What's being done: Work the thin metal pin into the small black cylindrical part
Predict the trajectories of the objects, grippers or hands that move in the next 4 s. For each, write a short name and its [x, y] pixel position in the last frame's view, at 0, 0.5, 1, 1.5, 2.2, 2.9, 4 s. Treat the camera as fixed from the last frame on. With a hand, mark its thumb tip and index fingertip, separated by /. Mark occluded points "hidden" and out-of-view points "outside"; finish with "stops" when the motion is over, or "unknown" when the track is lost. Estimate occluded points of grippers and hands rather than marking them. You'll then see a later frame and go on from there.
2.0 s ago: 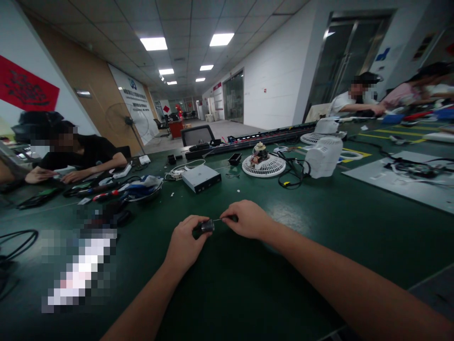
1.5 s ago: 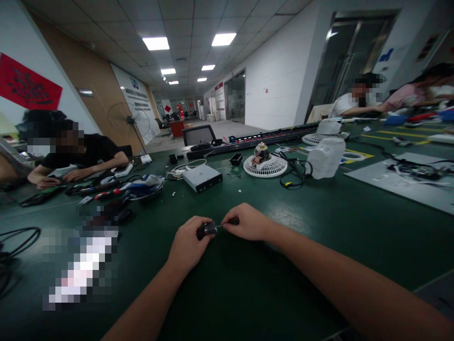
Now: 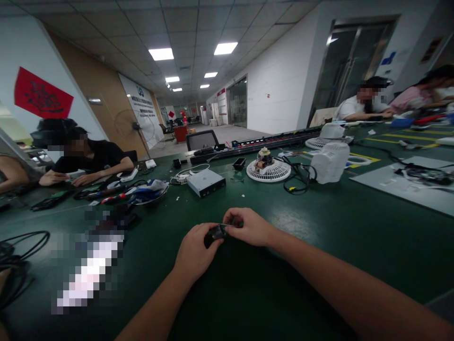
small black cylindrical part: [214, 234] [214, 235] [214, 237] [216, 236] [206, 230] [209, 234] [209, 233]
left hand: [219, 240]/[220, 228] [220, 240]/[220, 227] [221, 243]/[224, 229] [220, 242]/[223, 231] [211, 235]/[211, 225] [212, 239]/[216, 229] [212, 238]/[214, 227]
right hand: [226, 229]/[224, 227] [225, 230]/[221, 228] [223, 233]/[229, 234] [224, 235]/[226, 240] [227, 230]/[222, 230] [226, 235]/[224, 237] [223, 231]/[221, 231]

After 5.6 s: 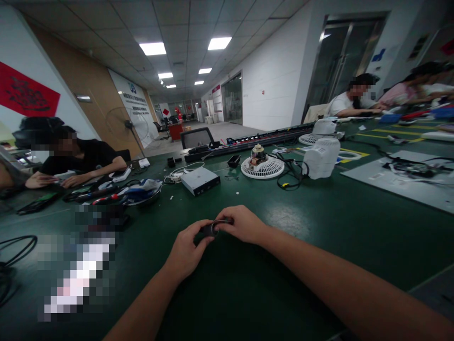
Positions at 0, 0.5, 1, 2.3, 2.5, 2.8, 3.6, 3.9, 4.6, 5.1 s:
left hand: [211, 238]/[215, 223] [206, 232]/[207, 220] [209, 238]/[213, 227] [211, 238]/[215, 226] [211, 241]/[217, 229] [207, 233]/[208, 221] [207, 236]/[212, 226] [208, 237]/[212, 227] [208, 238]/[213, 224] [207, 237]/[206, 220]
right hand: [217, 229]/[216, 226] [222, 219]/[219, 215] [225, 229]/[221, 230] [217, 231]/[217, 228] [216, 233]/[217, 227] [221, 219]/[217, 217] [226, 228]/[221, 229] [225, 226]/[221, 228] [225, 228]/[221, 230] [223, 224]/[221, 224]

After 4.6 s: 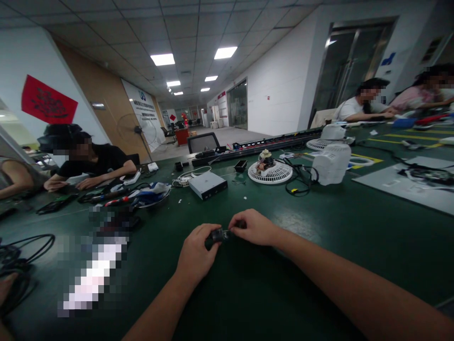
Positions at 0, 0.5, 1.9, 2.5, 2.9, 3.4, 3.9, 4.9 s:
right hand: [234, 233]/[229, 235] [231, 228]/[229, 229] [228, 235]/[228, 233] [228, 233]/[226, 231] [227, 235]/[226, 235] stops

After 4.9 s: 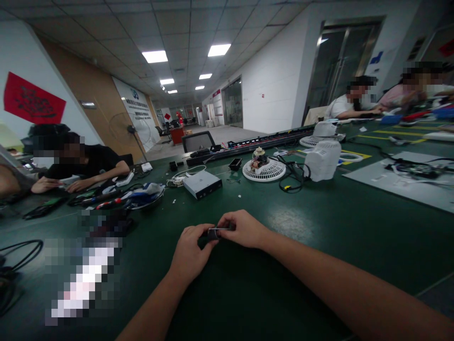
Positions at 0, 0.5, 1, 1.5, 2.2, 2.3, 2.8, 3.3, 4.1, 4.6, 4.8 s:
thin metal pin tool with dark handle: [226, 228] [227, 224] [229, 227] [229, 231] [231, 215] [231, 225] stops
right hand: [219, 234]/[218, 230] [226, 227]/[222, 227] [228, 230]/[225, 230] [227, 235]/[224, 234] [227, 228]/[229, 222] [227, 235]/[230, 227] [228, 227]/[221, 222] [223, 225]/[212, 223] [224, 229]/[217, 226] stops

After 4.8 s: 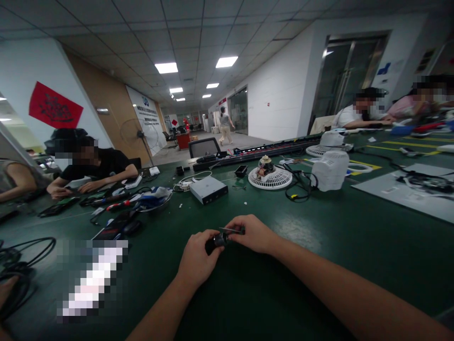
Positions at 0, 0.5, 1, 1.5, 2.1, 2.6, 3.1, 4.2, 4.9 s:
small black cylindrical part: [216, 242] [217, 245] [218, 245] [218, 248] [209, 238] [211, 239] [213, 241] [214, 240] [207, 238]
left hand: [220, 248]/[221, 237] [221, 252]/[224, 241] [225, 251]/[225, 237] [225, 254]/[227, 241] [214, 242]/[213, 231] [216, 244]/[217, 232] [218, 246]/[218, 235] [218, 245]/[219, 233] [211, 241]/[211, 231]
right hand: [229, 238]/[224, 234] [229, 243]/[224, 240] [228, 243]/[223, 239] [228, 245]/[229, 242] [233, 232]/[229, 233] [233, 234]/[231, 234] [232, 239]/[230, 240] [235, 237]/[228, 237] [226, 241]/[224, 236]

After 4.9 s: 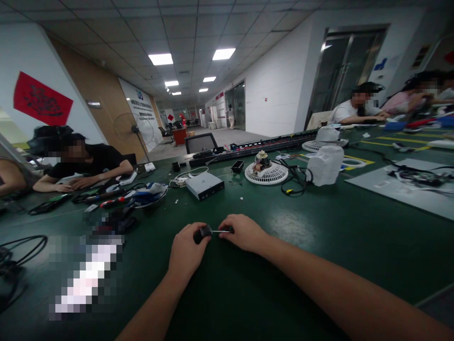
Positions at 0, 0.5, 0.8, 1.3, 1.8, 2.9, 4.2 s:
small black cylindrical part: [203, 233] [211, 238] [209, 238] [211, 239] [207, 237] [211, 239] [212, 239]
thin metal pin tool with dark handle: [226, 231] [229, 224] [228, 227] [228, 225] [231, 225] [232, 229] [231, 222]
left hand: [207, 236]/[207, 227] [218, 244]/[219, 231] [216, 242]/[218, 229] [216, 243]/[218, 230] [211, 238]/[212, 227] [214, 241]/[218, 230] [219, 242]/[220, 232]
right hand: [222, 236]/[220, 232] [223, 234]/[223, 230] [221, 236]/[222, 233] [221, 236]/[222, 231] [230, 229]/[224, 228] [231, 233]/[228, 234] [224, 234]/[221, 228]

